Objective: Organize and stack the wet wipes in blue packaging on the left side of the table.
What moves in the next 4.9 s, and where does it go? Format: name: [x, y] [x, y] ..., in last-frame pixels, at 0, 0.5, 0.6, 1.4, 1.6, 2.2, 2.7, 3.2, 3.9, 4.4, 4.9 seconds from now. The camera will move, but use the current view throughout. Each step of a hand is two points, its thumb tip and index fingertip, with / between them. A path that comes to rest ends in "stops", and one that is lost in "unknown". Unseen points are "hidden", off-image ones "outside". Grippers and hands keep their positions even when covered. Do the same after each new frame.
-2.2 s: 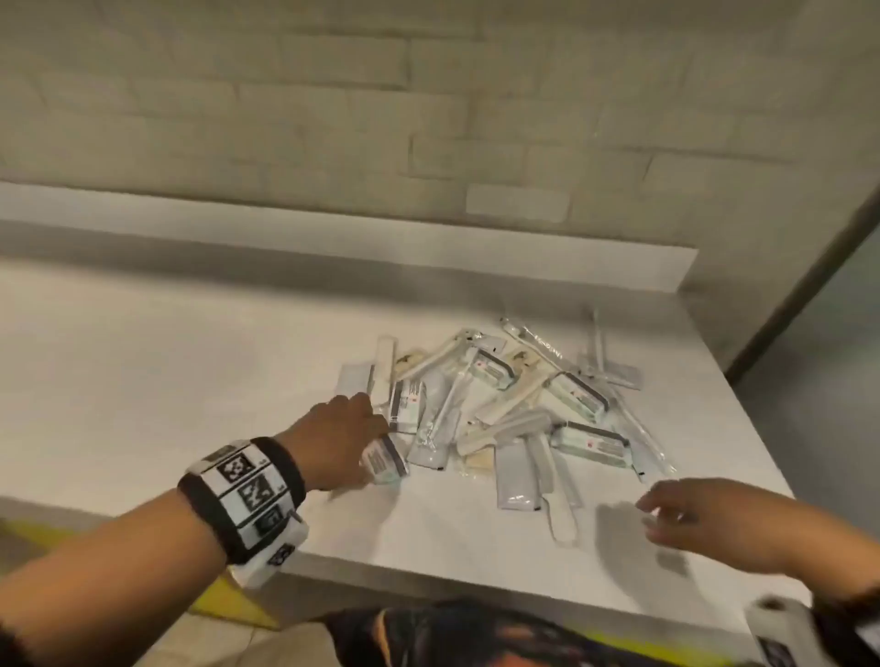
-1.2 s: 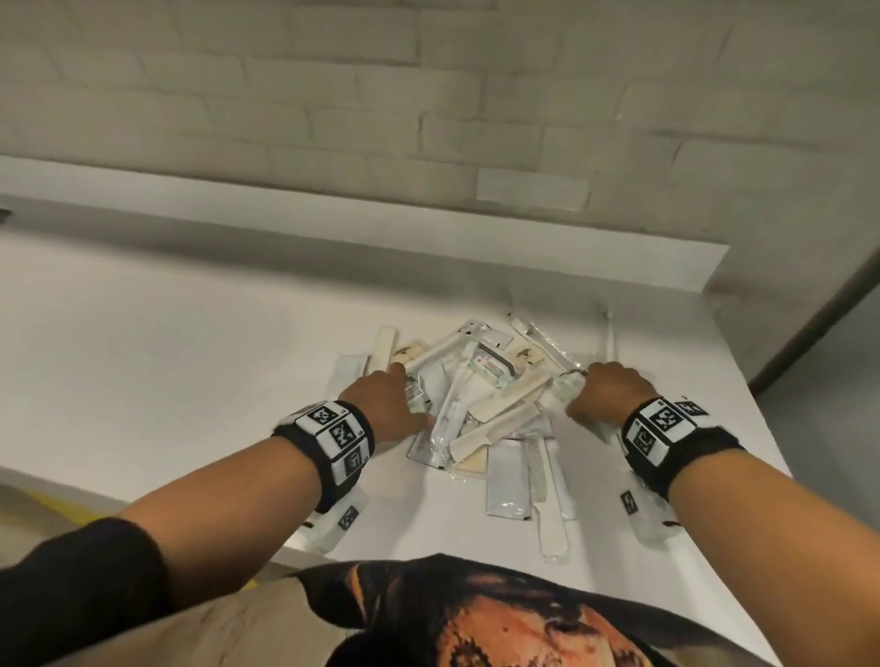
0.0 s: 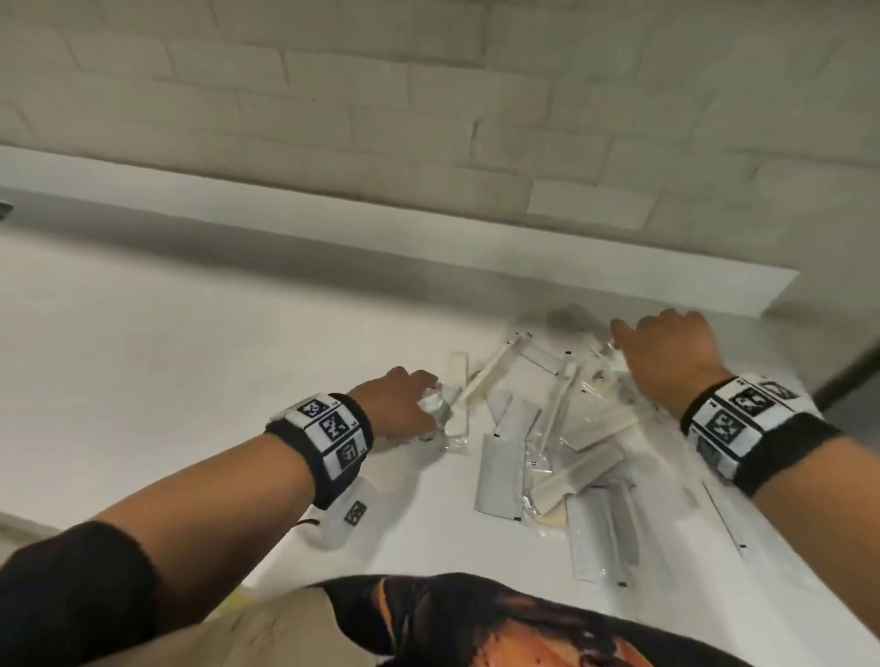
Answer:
blue wet wipe pack: [432, 410] [371, 398] [360, 397] [379, 433] [396, 413] [364, 415] [372, 420] [372, 425] [363, 432] stops
blue wet wipe pack: [435, 399] [374, 385] [362, 383] [368, 375] [368, 380] [380, 375] [385, 389] [380, 395] [390, 407] [385, 404] [382, 406]
blue wet wipe pack: [463, 372] [393, 371] [390, 369] [395, 344] [395, 344] [413, 355] [426, 363] [383, 352] [376, 375] stops
blue wet wipe pack: hidden [389, 388] [383, 382] [388, 355] [388, 355] [388, 355] [388, 355] [388, 355] [404, 353] [369, 341] [364, 344]
blue wet wipe pack: hidden [439, 424] [432, 420] hidden hidden hidden hidden hidden hidden [460, 382] [445, 369]
toothbrush in clear wrapper: [598, 344] [611, 362] stops
left hand: [434, 425]/[436, 377] [355, 415]/[375, 367] [344, 418]/[363, 368] [349, 370]/[363, 357] [346, 368]/[360, 358] [348, 400]/[339, 377] [363, 397]/[352, 372] [362, 427]/[369, 373] [379, 406]/[392, 365] [372, 396]/[385, 375] [392, 384]/[407, 350]
right hand: [638, 363]/[619, 324] [426, 405]/[422, 358] [425, 405]/[423, 361] [364, 419]/[384, 425] [414, 380]/[427, 395] [388, 391]/[390, 361] [450, 400]/[460, 340] [400, 345]/[405, 332] [448, 403]/[457, 345] [421, 358]/[417, 344] [431, 390]/[453, 344]

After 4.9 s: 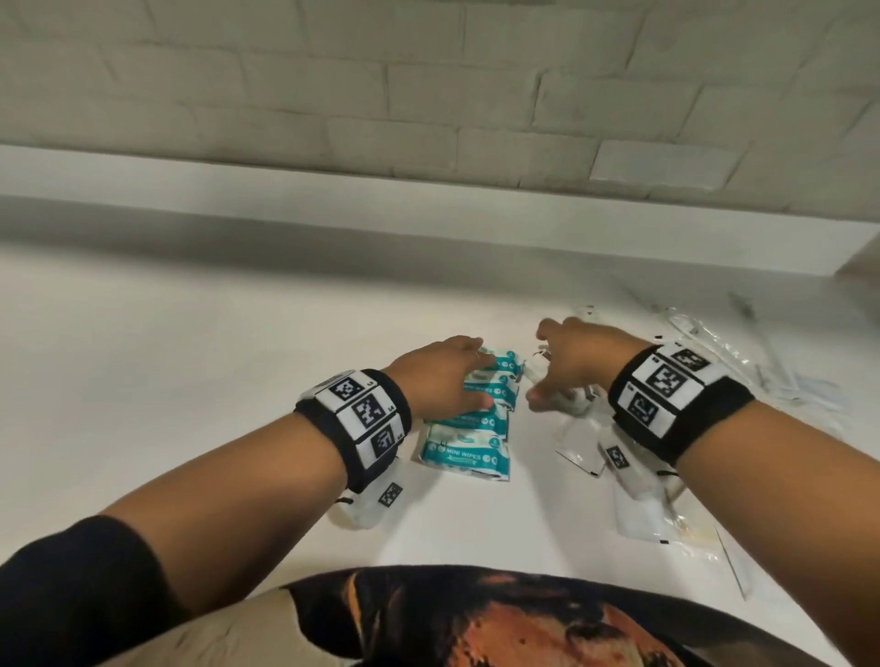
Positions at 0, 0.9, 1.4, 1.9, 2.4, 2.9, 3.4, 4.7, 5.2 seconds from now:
blue wet wipe pack: [466, 455] [466, 455] [466, 455] [492, 430] [487, 312] [473, 308] stops
blue wet wipe pack: [476, 422] [476, 422] [476, 422] [494, 396] [488, 285] [475, 271] stops
blue wet wipe pack: [491, 392] [492, 390] [490, 390] [500, 367] [480, 266] [477, 260] [480, 262] [477, 262] [480, 271]
blue wet wipe pack: [495, 366] [494, 361] [491, 361] [472, 339] [474, 245] stops
blue wet wipe pack: [543, 371] [511, 322] [474, 337] [470, 319] [477, 228] stops
left hand: [495, 398]/[495, 353] [482, 404]/[482, 360] [486, 406]/[485, 359] [476, 434]/[498, 353] [469, 309]/[481, 288] [482, 206]/[455, 213] [469, 194]/[476, 241] [450, 213]/[482, 247] [460, 201]/[481, 243]
right hand: [532, 398]/[541, 341] [524, 341]/[517, 312] [499, 336]/[480, 324] [496, 328]/[478, 318] [499, 263]/[487, 248] [525, 238]/[524, 234] [512, 231]/[501, 237] [497, 269]/[491, 252] [501, 244]/[492, 249]

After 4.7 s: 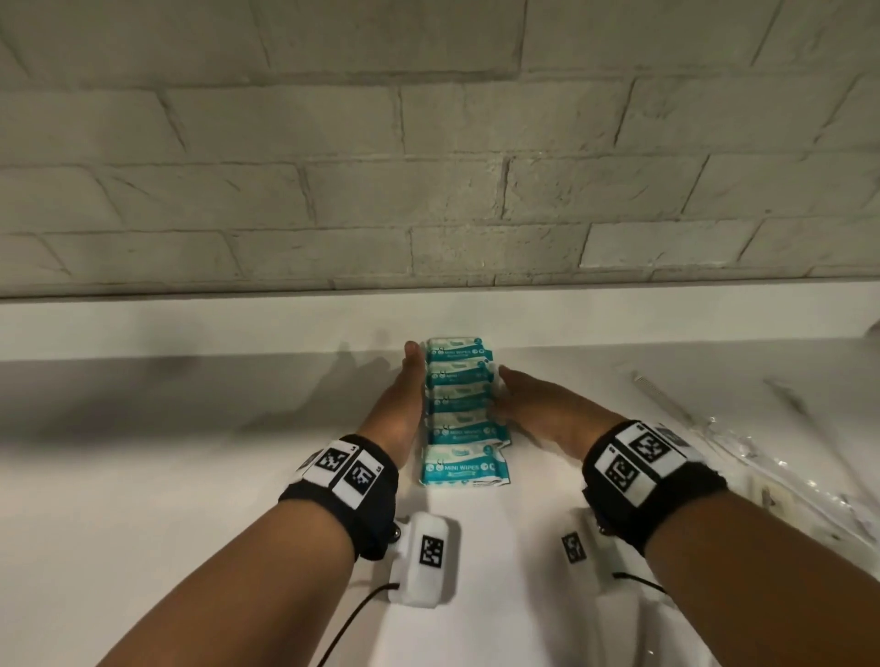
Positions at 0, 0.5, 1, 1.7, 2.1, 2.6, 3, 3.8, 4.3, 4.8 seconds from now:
blue wet wipe pack: [465, 466] [465, 466] [484, 466] [468, 462] [469, 459] [473, 464] [467, 462] [468, 466] [468, 466] [488, 464]
blue wet wipe pack: [465, 430] [465, 430] [485, 429] [465, 430] [465, 430] [465, 430] [465, 428] [473, 430] [466, 431] [488, 430]
blue wet wipe pack: [459, 399] [463, 400] [477, 401] [462, 399] [462, 399] [462, 399] [462, 399] [462, 399] [466, 399] hidden
left hand: [415, 342]/[462, 376] [426, 323]/[459, 359] [471, 494]/[484, 396] [447, 479]/[426, 424] [448, 478]/[433, 432] [465, 503]/[433, 414] [474, 491]/[451, 422] [479, 446]/[454, 363] [474, 413]/[403, 340] [480, 485]/[484, 392]
right hand: [489, 414]/[475, 381] [486, 365]/[475, 373] [475, 370]/[479, 343] [518, 469]/[492, 426] [514, 472]/[494, 434] [540, 449]/[523, 414] [485, 470]/[484, 407] [499, 417]/[487, 366] [506, 383]/[499, 344] [473, 382]/[461, 353]

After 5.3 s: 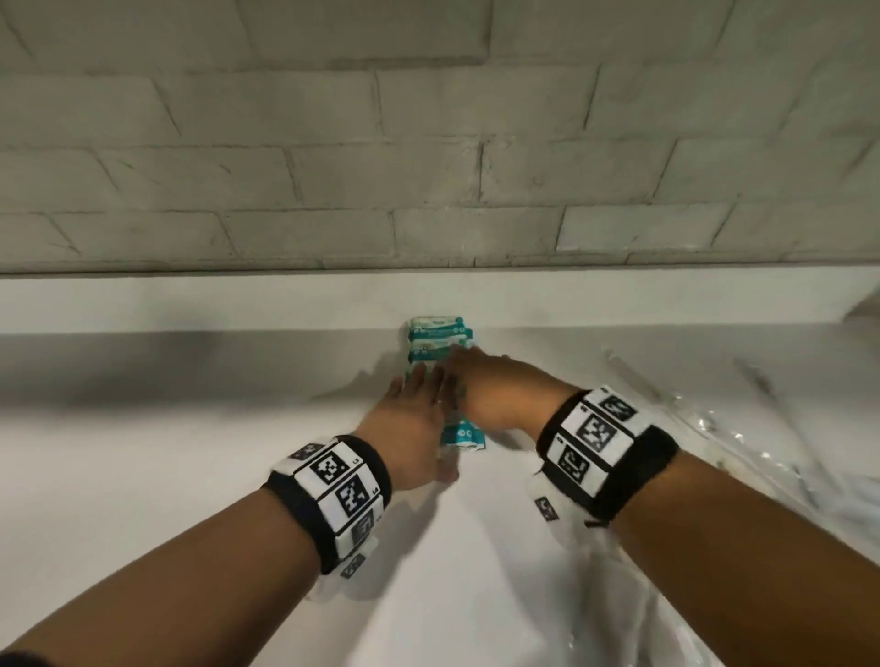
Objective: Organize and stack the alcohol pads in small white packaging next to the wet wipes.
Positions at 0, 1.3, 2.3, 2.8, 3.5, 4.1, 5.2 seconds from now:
blue wet wipe pack: [463, 435] [441, 432] stops
bunch of white alcohol pads: hidden [606, 641] outside [706, 651] [861, 591] [879, 621] outside
left hand: [460, 466]/[458, 373] outside/[567, 622] outside outside/[666, 642] outside/[842, 573] outside/[842, 582] outside/[853, 621]
right hand: [451, 387]/[432, 364] [741, 648]/[668, 587] outside outside outside outside outside

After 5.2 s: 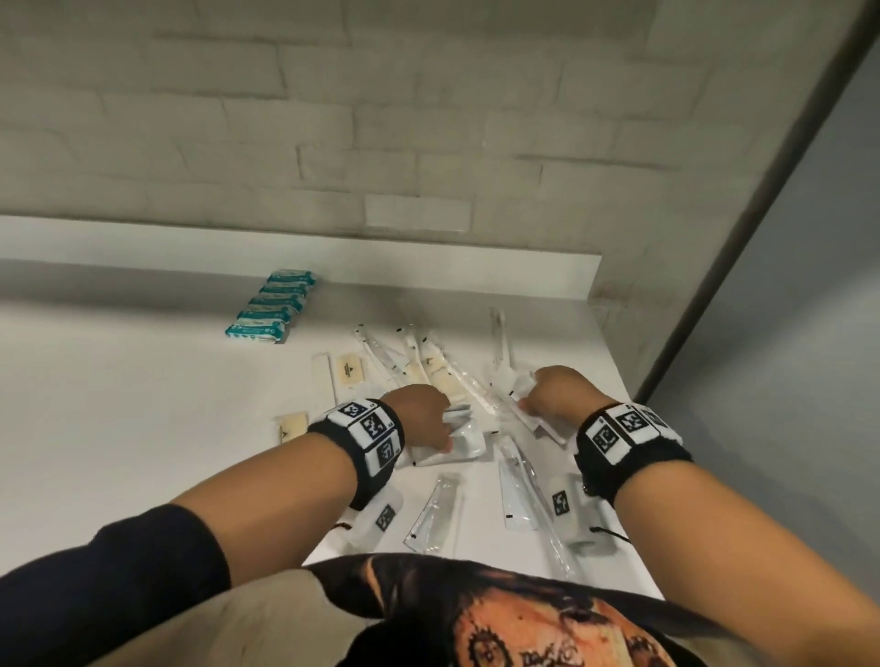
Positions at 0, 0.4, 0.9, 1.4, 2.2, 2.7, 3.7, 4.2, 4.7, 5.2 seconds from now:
bunch of white alcohol pads: [458, 414] [446, 317] [355, 329] [300, 334] [277, 316] [271, 318] [299, 336] [292, 326] [290, 345] [292, 330]
bunch of white alcohol pads: [524, 389] [503, 347] [436, 332] [369, 332] [335, 325] [326, 330] [358, 316] [346, 336] [340, 341] [344, 328]
left hand: [452, 440]/[436, 426] [463, 331]/[457, 326] [370, 296]/[397, 317] [315, 330]/[332, 328] [290, 335]/[310, 318] [284, 305]/[300, 312] [303, 343]/[308, 323] [297, 341]/[300, 326] [303, 339]/[318, 339] [302, 323]/[317, 321]
right hand: [525, 402]/[533, 395] [478, 340]/[484, 328] [418, 316]/[419, 309] [351, 313]/[358, 311] [315, 315]/[337, 280] [310, 344]/[310, 337] [332, 322]/[333, 307] [322, 343]/[324, 333] [308, 337]/[318, 320] [312, 322]/[321, 312]

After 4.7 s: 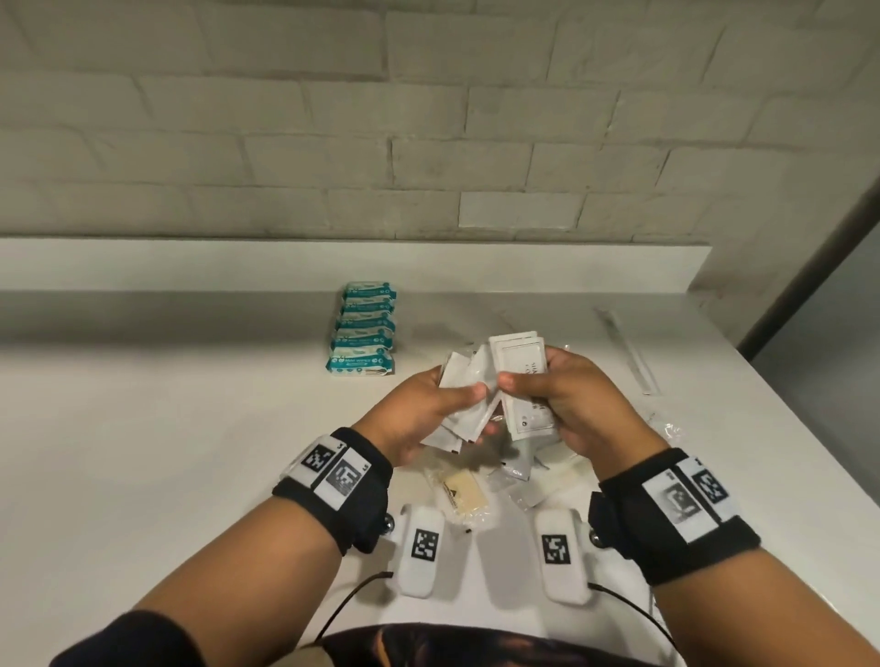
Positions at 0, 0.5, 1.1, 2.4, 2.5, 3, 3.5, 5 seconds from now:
bunch of white alcohol pads: [465, 392] [468, 375] [446, 367] [449, 374] [434, 345] [446, 363] [430, 396] [465, 355]
bunch of white alcohol pads: [523, 382] [528, 367] [545, 379] [506, 402] [517, 367] [550, 395] [534, 394] [509, 381]
left hand: [491, 386]/[490, 381] [495, 370]/[487, 359] [453, 364]/[444, 346] [475, 349]/[474, 340] [456, 331]/[464, 340] [453, 363]/[450, 349] [436, 342]/[452, 355] [470, 328]/[485, 343]
right hand: [499, 385]/[494, 359] [503, 366]/[499, 350] [528, 385]/[523, 369] [479, 395]/[478, 369] [492, 369]/[498, 345] [531, 374]/[532, 358] [522, 375]/[518, 353] [494, 339]/[483, 336]

